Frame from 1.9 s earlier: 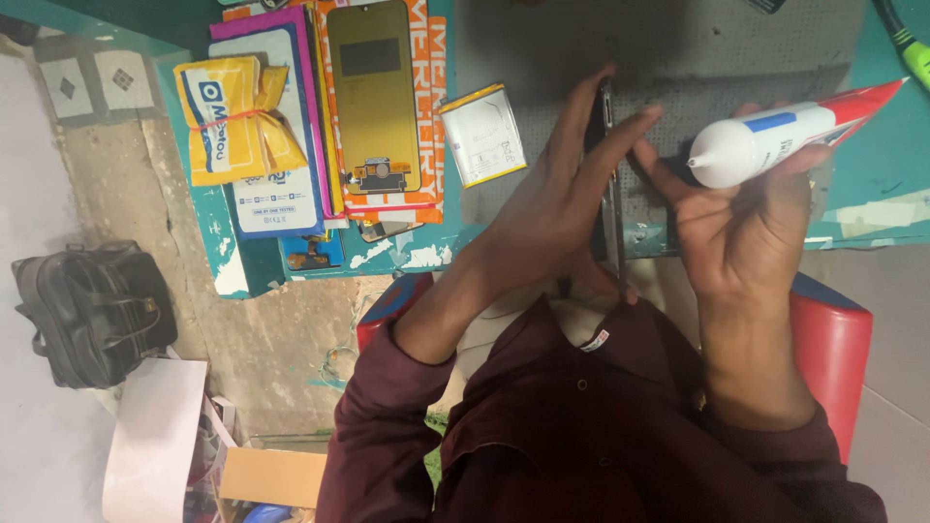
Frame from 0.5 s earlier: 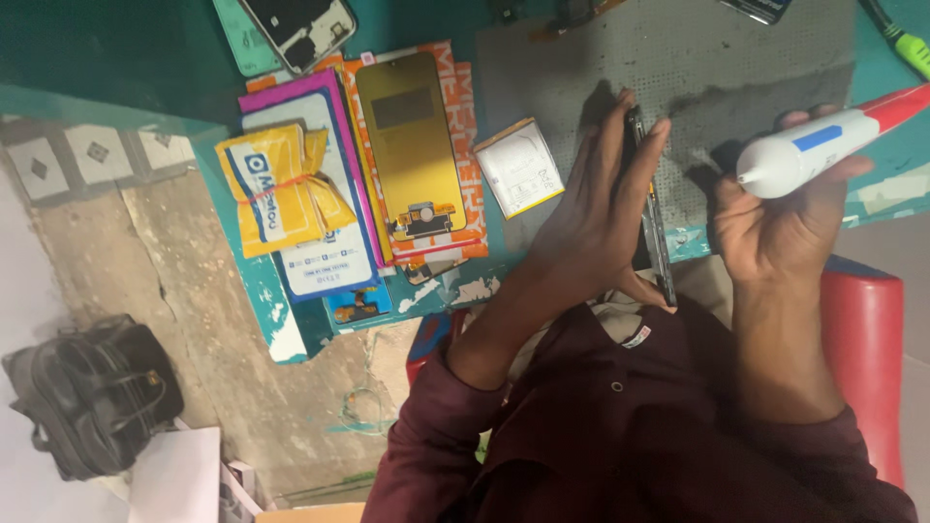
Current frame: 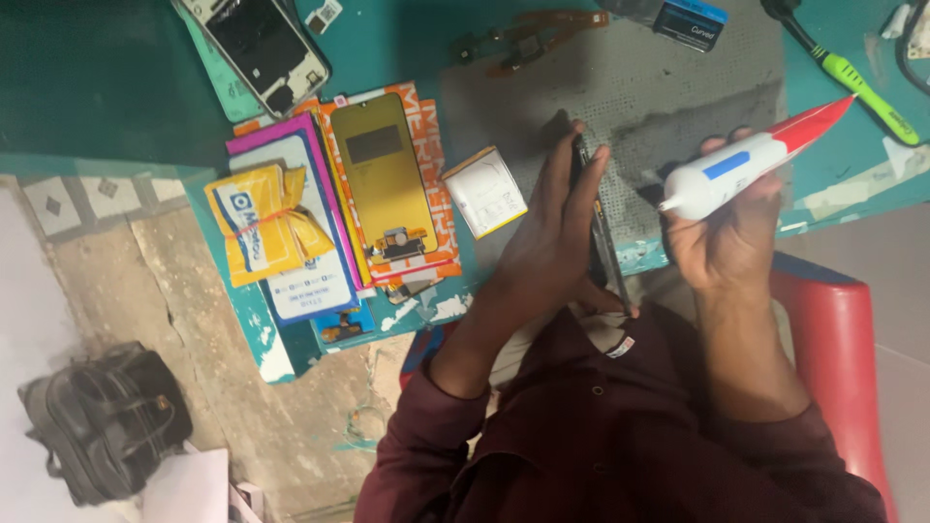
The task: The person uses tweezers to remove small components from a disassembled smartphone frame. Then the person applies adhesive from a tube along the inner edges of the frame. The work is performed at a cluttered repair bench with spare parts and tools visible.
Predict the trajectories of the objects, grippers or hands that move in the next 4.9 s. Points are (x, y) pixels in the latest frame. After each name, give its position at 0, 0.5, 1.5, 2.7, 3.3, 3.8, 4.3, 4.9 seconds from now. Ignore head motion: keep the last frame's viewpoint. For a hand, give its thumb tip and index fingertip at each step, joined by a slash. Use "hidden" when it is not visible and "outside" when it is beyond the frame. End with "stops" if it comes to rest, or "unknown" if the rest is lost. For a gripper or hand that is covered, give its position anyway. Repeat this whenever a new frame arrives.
black smartphone frame: (602, 227) (618, 225) (616, 237) (585, 239) (571, 242) (611, 262) (563, 237) (594, 251)
left hand: (635, 322)/(601, 151) (627, 300)/(604, 141) (641, 326)/(597, 161) (605, 235)/(534, 159) (614, 291)/(537, 175) (641, 308)/(588, 205) (577, 229)/(500, 159) (626, 292)/(560, 172)
right hand: (776, 182)/(745, 155) (783, 180)/(738, 137) (768, 187)/(732, 156) (768, 180)/(778, 137) (745, 189)/(744, 156) (732, 179)/(770, 147) (766, 186)/(746, 178) (740, 190)/(750, 176)

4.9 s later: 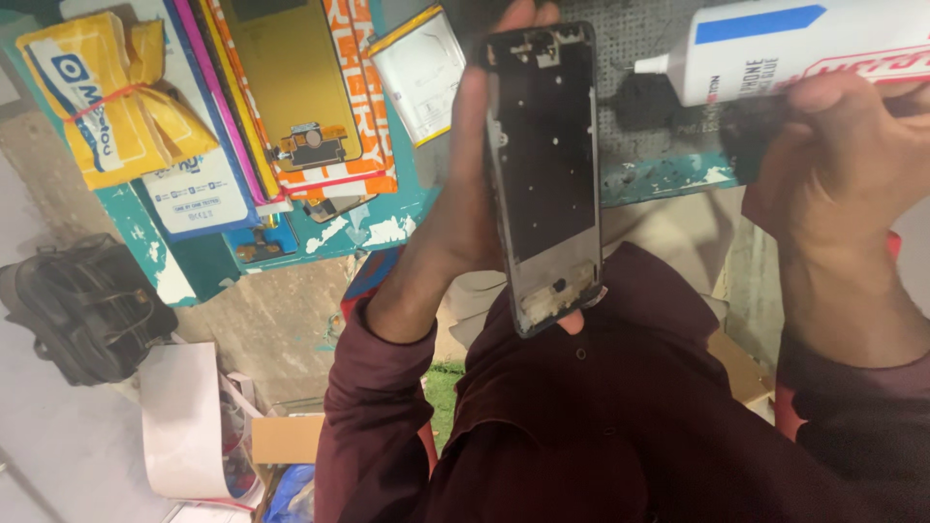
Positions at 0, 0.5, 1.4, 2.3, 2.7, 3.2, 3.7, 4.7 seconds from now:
black smartphone frame: (546, 174) (580, 183) (570, 182) (566, 179) (566, 179) (565, 178) (567, 173) (595, 152)
white and red glue tube: (843, 41) (853, 20) (828, 28) (823, 27) (823, 30) (820, 30) (821, 28) outside
left hand: (596, 229)/(486, 48) (590, 330)/(533, 70) (599, 296)/(529, 54) (579, 330)/(530, 50) (585, 321)/(532, 49) (577, 329)/(530, 45) (586, 332)/(534, 46) (610, 276)/(584, 33)
right hand: (794, 78)/(816, 54) (787, 49)/(838, 23) (763, 52)/(809, 28) (760, 46)/(790, 36) (759, 49)/(790, 40) (761, 48)/(790, 40) (761, 45)/(794, 36) (729, 34)/(752, 26)

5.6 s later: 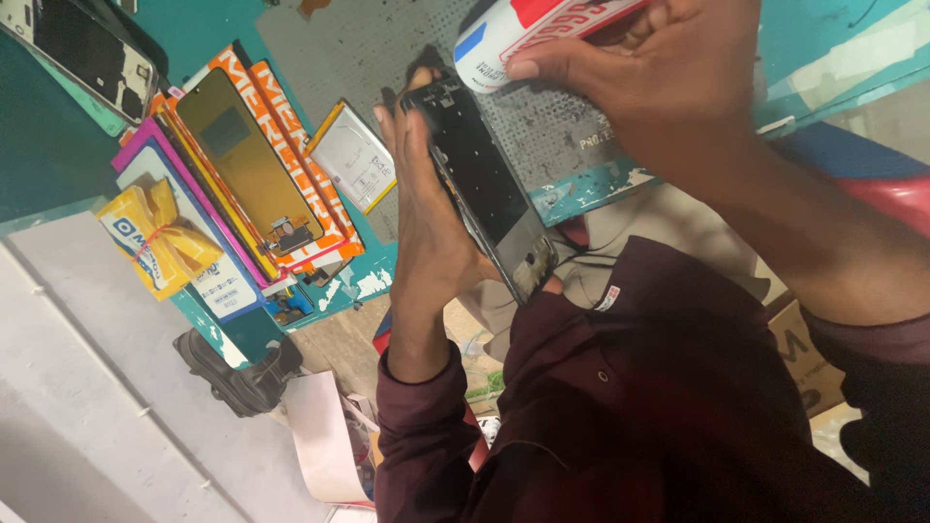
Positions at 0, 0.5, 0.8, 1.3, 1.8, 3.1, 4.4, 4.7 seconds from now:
white and red glue tube: (549, 17) (547, 20) (543, 26) (536, 33) (523, 36) (506, 49) (508, 61) (507, 63)
right hand: (529, 57)/(541, 34) (525, 52)/(530, 31) (531, 59)/(532, 31) (536, 61)/(544, 43) (526, 53)/(529, 44) (550, 82)/(540, 67) (550, 77)/(544, 65) (545, 71)/(544, 61)

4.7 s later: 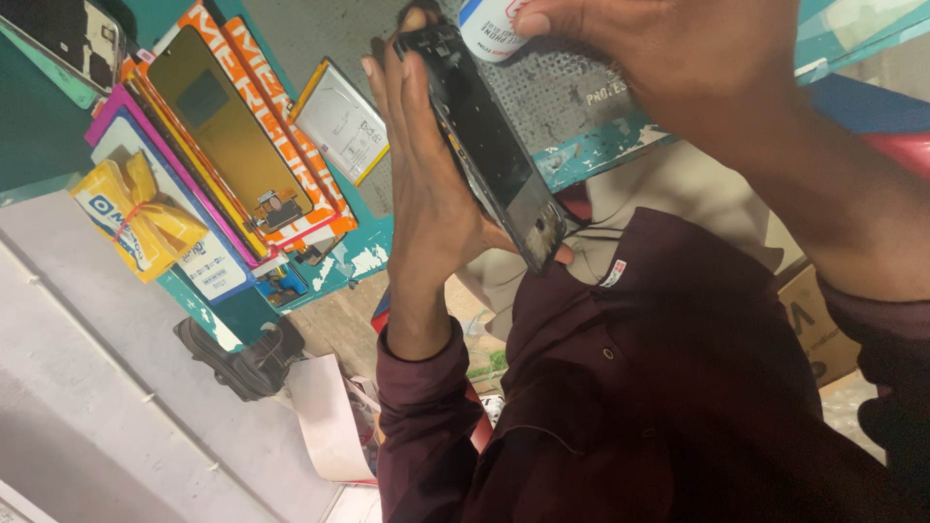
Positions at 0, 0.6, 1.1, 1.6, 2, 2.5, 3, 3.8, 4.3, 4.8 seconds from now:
white and red glue tube: (500, 16) (501, 18) (505, 22) (504, 26) (504, 28) (505, 29) (507, 31) (524, 28) stops
left hand: (571, 241)/(398, 65) (573, 242)/(394, 64) (573, 243)/(396, 68) (571, 248)/(395, 70) (571, 246)/(394, 71) (570, 247)/(392, 74) (572, 234)/(397, 70) (571, 230)/(396, 68) (568, 212)/(397, 68) (568, 240)/(393, 72)
right hand: (542, 22)/(542, 13) (543, 33)/(546, 18) (564, 50)/(549, 34) (569, 58)/(544, 34) (559, 58)/(548, 33) (568, 63)/(545, 36) (573, 72)/(549, 41) (566, 55)/(555, 41) (567, 62)/(555, 46) (564, 63)/(562, 49)

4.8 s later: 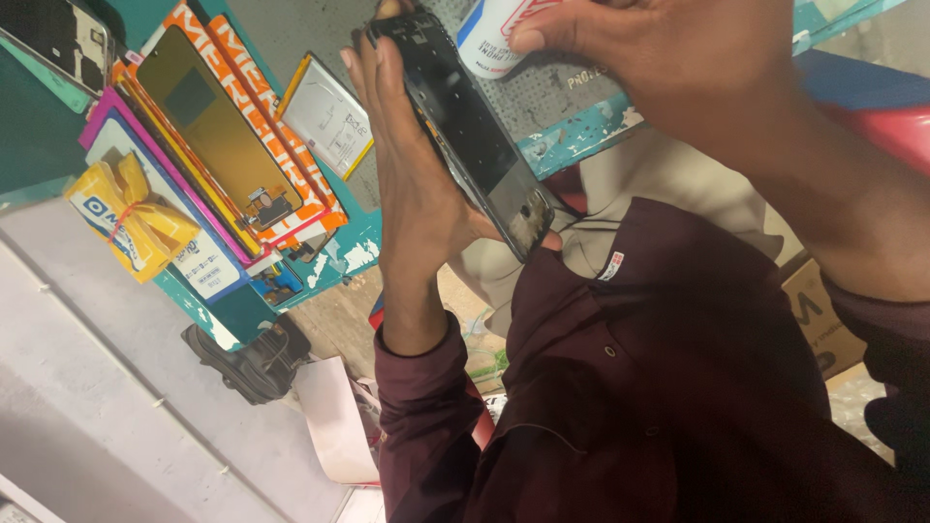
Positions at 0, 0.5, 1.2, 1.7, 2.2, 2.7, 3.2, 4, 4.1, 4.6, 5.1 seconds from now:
white and red glue tube: (509, 17) (506, 20) (490, 24) (496, 26) (500, 29) (504, 32) (509, 34) (515, 36) (514, 38) (519, 42) (529, 42)
right hand: (547, 45)/(545, 32) (566, 55)/(547, 41) (559, 53)/(535, 23) (574, 54)/(542, 41) (582, 51)/(555, 39) (574, 54)/(547, 34) (583, 69)/(550, 50) (585, 59)/(560, 45) (583, 62)/(560, 49) (590, 52)/(561, 48) (579, 73)/(556, 61)

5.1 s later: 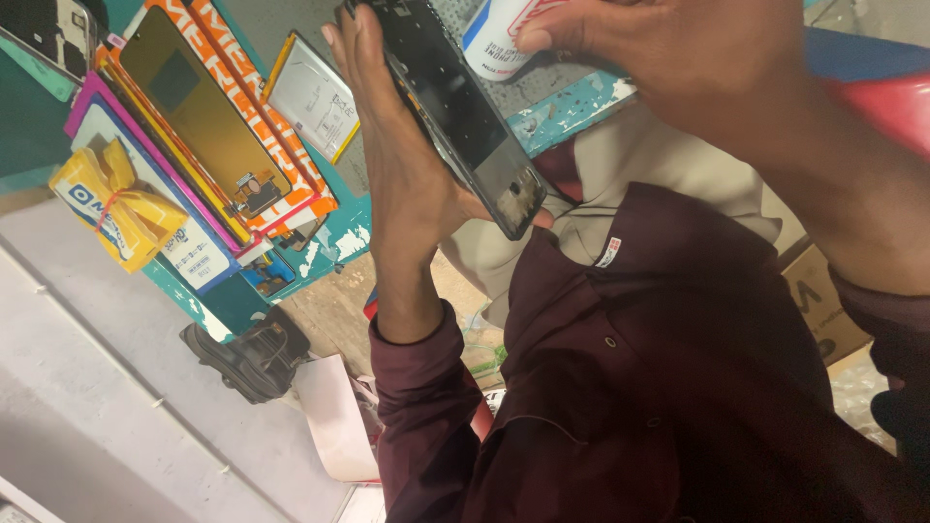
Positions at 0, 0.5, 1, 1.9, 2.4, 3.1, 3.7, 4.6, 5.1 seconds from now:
white and red glue tube: (519, 17) (520, 20) (519, 17) (527, 30) (530, 34) (544, 32) (546, 35) (556, 38) (563, 39)
left hand: (553, 208)/(355, 42) (555, 206)/(357, 35) (555, 206)/(350, 33) (559, 204)/(359, 13) (566, 202)/(365, 9) (554, 201)/(358, 30) stops
right hand: (572, 49)/(548, 37) (584, 49)/(554, 42) (579, 50)/(556, 37) (588, 62)/(566, 41) (586, 66)/(566, 52) (577, 64)/(567, 47) (574, 73)/(571, 58) (568, 73)/(568, 51) (575, 81)/(581, 58)

